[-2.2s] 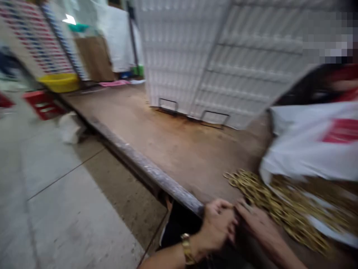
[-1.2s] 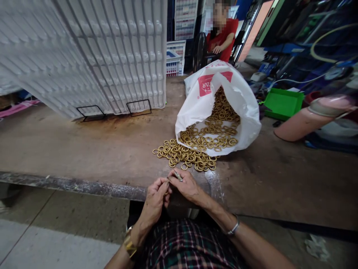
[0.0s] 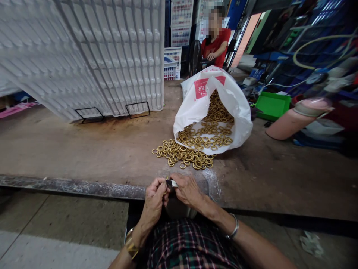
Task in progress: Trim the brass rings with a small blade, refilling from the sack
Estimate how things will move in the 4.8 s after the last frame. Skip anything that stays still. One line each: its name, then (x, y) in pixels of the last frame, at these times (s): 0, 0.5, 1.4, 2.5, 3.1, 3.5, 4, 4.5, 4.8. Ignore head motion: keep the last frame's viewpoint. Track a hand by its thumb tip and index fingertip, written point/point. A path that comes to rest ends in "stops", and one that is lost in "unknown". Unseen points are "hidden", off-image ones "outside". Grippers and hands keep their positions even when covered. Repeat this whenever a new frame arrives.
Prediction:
small blade with white handle: (172, 184) (172, 182) (180, 172) (169, 179) (172, 171) (170, 173) (169, 179) (167, 181) (177, 164)
brass ring: (183, 165) (183, 165) hidden (165, 178) stops
left hand: (166, 181)/(167, 187) (165, 181)/(167, 189) (162, 180)/(163, 181) (164, 176)/(164, 181) (162, 177)/(164, 182) (161, 179)/(162, 184) (159, 179)/(159, 184) stops
right hand: (178, 185)/(171, 184) (177, 185)/(172, 184) (186, 176)/(181, 171) (171, 179)/(167, 178) (163, 173)/(166, 181) (163, 174)/(165, 180) (168, 180)/(165, 183) (173, 184)/(168, 182) (180, 168)/(177, 164)

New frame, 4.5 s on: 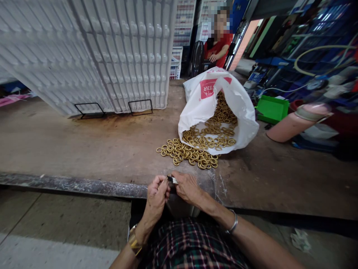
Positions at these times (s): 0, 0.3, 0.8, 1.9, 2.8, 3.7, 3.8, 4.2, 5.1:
small blade with white handle: (173, 180) (182, 163) (179, 160) (189, 166) (184, 171) (181, 175) (177, 178) stops
left hand: (168, 179)/(167, 184) (168, 179)/(169, 185) (165, 179)/(166, 177) (175, 176)/(174, 171) (178, 175)/(177, 180) (174, 175)/(173, 180) stops
right hand: (179, 183)/(173, 181) (186, 167)/(182, 164) (184, 162)/(181, 160) (182, 167)/(180, 171) (178, 171)/(182, 178) (179, 175)/(175, 177) (180, 180)/(175, 180) stops

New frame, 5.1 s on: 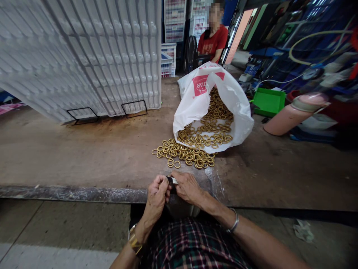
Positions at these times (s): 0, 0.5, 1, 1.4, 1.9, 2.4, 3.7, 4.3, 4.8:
small blade with white handle: (173, 181) (179, 171) (178, 165) (175, 174) (175, 174) (173, 174) (174, 171) (171, 162) (177, 166)
handful of brass rings: hidden (166, 202) (160, 196) (162, 196) (155, 187) hidden (158, 195) (156, 198) (156, 194)
brass ring: (177, 164) (177, 164) (173, 170) (170, 174) (165, 177) (165, 178) (168, 184) hidden hidden
brass ring: (171, 163) (171, 163) (171, 163) (171, 163) (171, 163) (171, 163) (171, 163) (170, 167) (169, 171)
left hand: (168, 178)/(168, 185) (169, 184)/(169, 191) (162, 181)/(165, 180) (165, 177)/(166, 181) (166, 177)/(167, 180) (165, 179)/(166, 183) (168, 186)/(169, 193) (161, 184)/(160, 180) (160, 178)/(158, 181)
right hand: (177, 183)/(173, 181) (184, 175)/(179, 171) (182, 166)/(180, 163) (178, 175)/(173, 172) (168, 173)/(170, 179) (167, 175)/(169, 179) (180, 177)/(175, 172) (173, 165)/(172, 159) (173, 166)/(173, 167)

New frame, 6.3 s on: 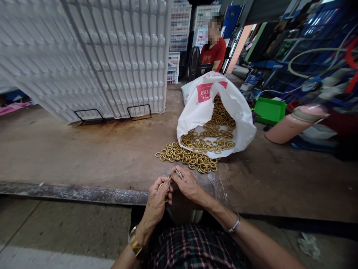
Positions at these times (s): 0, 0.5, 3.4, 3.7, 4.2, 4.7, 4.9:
small blade with white handle: (179, 174) (173, 182) hidden hidden hidden (179, 165) (182, 169)
right hand: (172, 173)/(172, 178) (176, 185)/(171, 183) unknown

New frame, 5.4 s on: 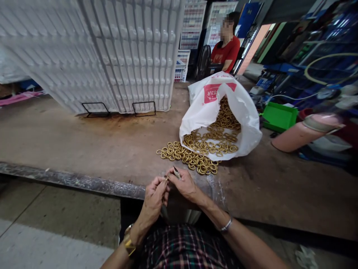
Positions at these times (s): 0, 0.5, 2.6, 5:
small blade with white handle: (177, 173) (178, 176) (207, 165) (207, 165)
right hand: (169, 174)/(167, 179) (170, 176)/(167, 180) (206, 166)/(207, 160) (203, 162)/(202, 161)

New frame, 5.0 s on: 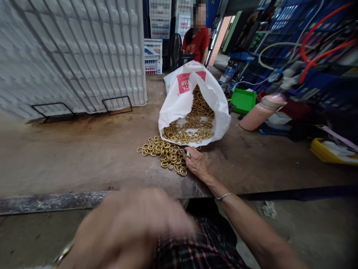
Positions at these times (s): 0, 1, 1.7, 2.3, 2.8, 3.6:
small blade with white handle: (187, 154) (182, 154) (191, 159) (174, 179) (165, 177) (163, 171)
pile of brass rings: (165, 155) (172, 158) (168, 157) stops
left hand: (137, 167)/(144, 178) (164, 147)/(166, 144) (160, 173)/(162, 170) (159, 176)/(161, 176) (153, 180)/(156, 180) (151, 173)/(151, 172)
right hand: (184, 152)/(182, 151) (183, 155)/(179, 150) (188, 158)/(184, 155) (179, 180)/(170, 169) (162, 178)/(156, 172) (155, 171)/(154, 172)

